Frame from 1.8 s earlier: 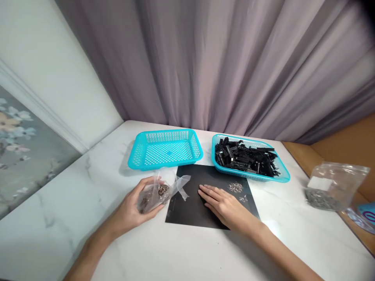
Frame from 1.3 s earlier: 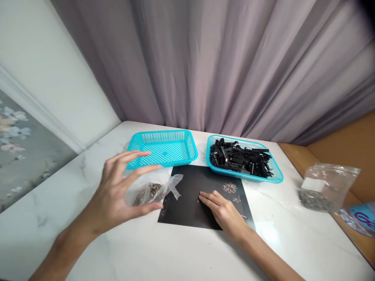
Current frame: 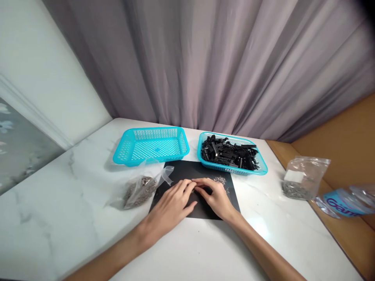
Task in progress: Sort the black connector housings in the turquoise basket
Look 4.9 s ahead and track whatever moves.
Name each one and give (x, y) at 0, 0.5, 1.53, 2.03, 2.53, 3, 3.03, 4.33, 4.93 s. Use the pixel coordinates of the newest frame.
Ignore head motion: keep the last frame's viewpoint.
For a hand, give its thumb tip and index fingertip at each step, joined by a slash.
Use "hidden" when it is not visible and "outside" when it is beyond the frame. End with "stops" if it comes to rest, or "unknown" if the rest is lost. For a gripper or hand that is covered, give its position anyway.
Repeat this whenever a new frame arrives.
left hand: (194, 199)/(199, 187) (197, 195)/(203, 190) (190, 198)/(187, 197) (174, 175)/(176, 175) unknown
right hand: (197, 188)/(191, 182) (213, 178)/(210, 176) (212, 185)/(207, 183) (214, 185)/(209, 183) (193, 206)/(194, 193) (192, 198)/(190, 201) (192, 197)/(190, 201) (148, 165)/(148, 166) (225, 187)/(223, 185)

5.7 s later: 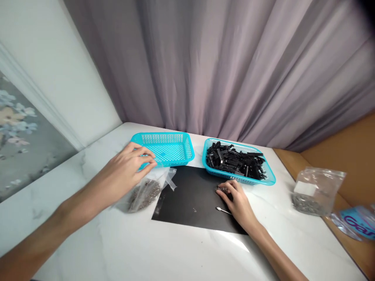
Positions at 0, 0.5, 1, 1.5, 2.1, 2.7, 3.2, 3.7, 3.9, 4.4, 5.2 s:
clear zip bag of silver springs: (315, 193) (315, 193) (315, 193) (315, 193) (315, 193) (315, 193) (315, 193) (315, 193) (315, 193) (315, 193) (297, 185)
handful of tiny silver springs: (226, 190) (225, 188) (225, 188) hidden hidden (229, 189) (216, 188) (200, 185) (199, 183) (195, 179) (236, 171)
left hand: (157, 162)/(156, 166) (194, 208)/(200, 215) (193, 208)/(192, 212) (196, 208)/(191, 210) (174, 168)/(167, 171) (215, 183)/(213, 183) (214, 169)/(225, 180) (203, 178)/(205, 176) (201, 175)/(206, 175) (199, 171)/(202, 172) (219, 169)/(213, 176)
right hand: (219, 191)/(219, 188) (221, 188)/(221, 185) (221, 187)/(221, 185) (226, 183)/(224, 186) (226, 186)/(224, 188) (229, 181)/(226, 184) (219, 181)/(214, 181) (207, 179)/(201, 180) (213, 175)/(209, 174) (228, 189)/(227, 189) (304, 185)/(297, 183)

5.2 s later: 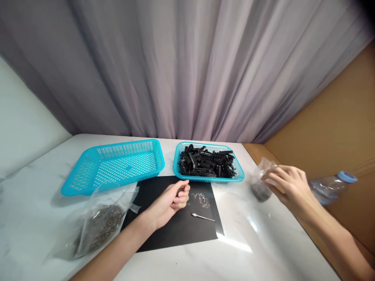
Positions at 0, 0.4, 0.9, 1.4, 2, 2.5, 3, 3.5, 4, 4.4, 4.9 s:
clear zip bag of silver springs: (262, 182) (244, 193) (244, 192) (244, 192) (248, 190) (247, 189) (246, 189) stops
handful of tiny silver springs: (209, 179) (234, 169) hidden hidden hidden hidden hidden hidden hidden hidden hidden
left hand: (190, 182)/(184, 192) (242, 165)/(244, 169) (252, 176)/(253, 180) (253, 188)/(254, 187) (244, 183)/(251, 181) (251, 177)/(243, 178) (250, 172)/(245, 173) (249, 179)/(247, 176) (243, 167)/(241, 172) (188, 202)/(193, 191) (192, 196)/(192, 203)
right hand: (267, 183)/(262, 181) (244, 198)/(239, 188) (253, 174)/(248, 167) (254, 168)/(251, 163) (254, 168)/(246, 166) (258, 165)/(252, 164) (256, 165)/(251, 165) (258, 166)/(252, 166) (268, 168)/(263, 165) (207, 203)/(202, 188) (204, 198)/(202, 201)

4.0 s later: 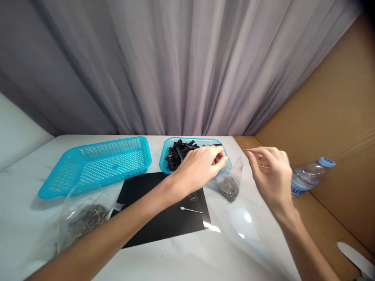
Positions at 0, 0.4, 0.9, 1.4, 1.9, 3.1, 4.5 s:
small cluster of tiny silver springs: (193, 197) (193, 197) (185, 194) stops
left hand: (224, 161)/(223, 166) (175, 199)/(181, 188) (178, 193)/(180, 200) (179, 192)/(181, 190) (194, 193)/(197, 197) (191, 196)/(197, 196) (181, 184)/(185, 186)
right hand: (248, 160)/(245, 158) (194, 199)/(189, 185) (191, 194)/(190, 197) (199, 184)/(200, 186) (229, 166)/(231, 170) (234, 168)/(233, 173) (197, 194)/(195, 186)

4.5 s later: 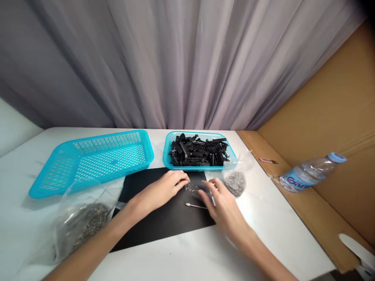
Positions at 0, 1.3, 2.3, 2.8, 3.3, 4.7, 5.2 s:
clear zip bag of silver springs: (236, 178) (236, 178) (236, 178) (239, 180) (249, 183) (254, 178) (254, 178)
left hand: (186, 179)/(189, 181) (182, 192)/(185, 195) (177, 196)/(189, 197) (226, 166)/(225, 168) (266, 175)/(271, 180) (194, 185)/(197, 182) (203, 208)/(208, 193)
right hand: (204, 189)/(201, 180) (210, 176)/(206, 180) (246, 162)/(241, 162) (257, 170)/(257, 173) (284, 176)/(277, 178) (245, 224)/(240, 205) (242, 233)/(249, 210)

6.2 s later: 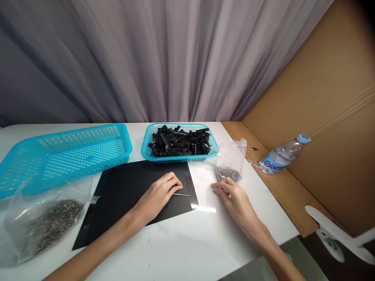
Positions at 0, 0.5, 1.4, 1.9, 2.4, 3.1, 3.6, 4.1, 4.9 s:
left hand: (181, 184)/(181, 191) (180, 185)/(179, 191) (177, 176)/(181, 178) (172, 170)/(166, 179) (173, 176)/(182, 171) (168, 176)/(178, 171) (174, 175)/(179, 167) (174, 178)/(177, 170) (171, 177)/(177, 168)
right hand: (217, 188)/(211, 188) (207, 194)/(199, 194) (175, 181)/(174, 184) (191, 176)/(187, 177) (196, 179)/(192, 180) (182, 170)/(179, 171) (197, 178)/(195, 176) (170, 176)/(166, 179) (206, 149)/(207, 143)

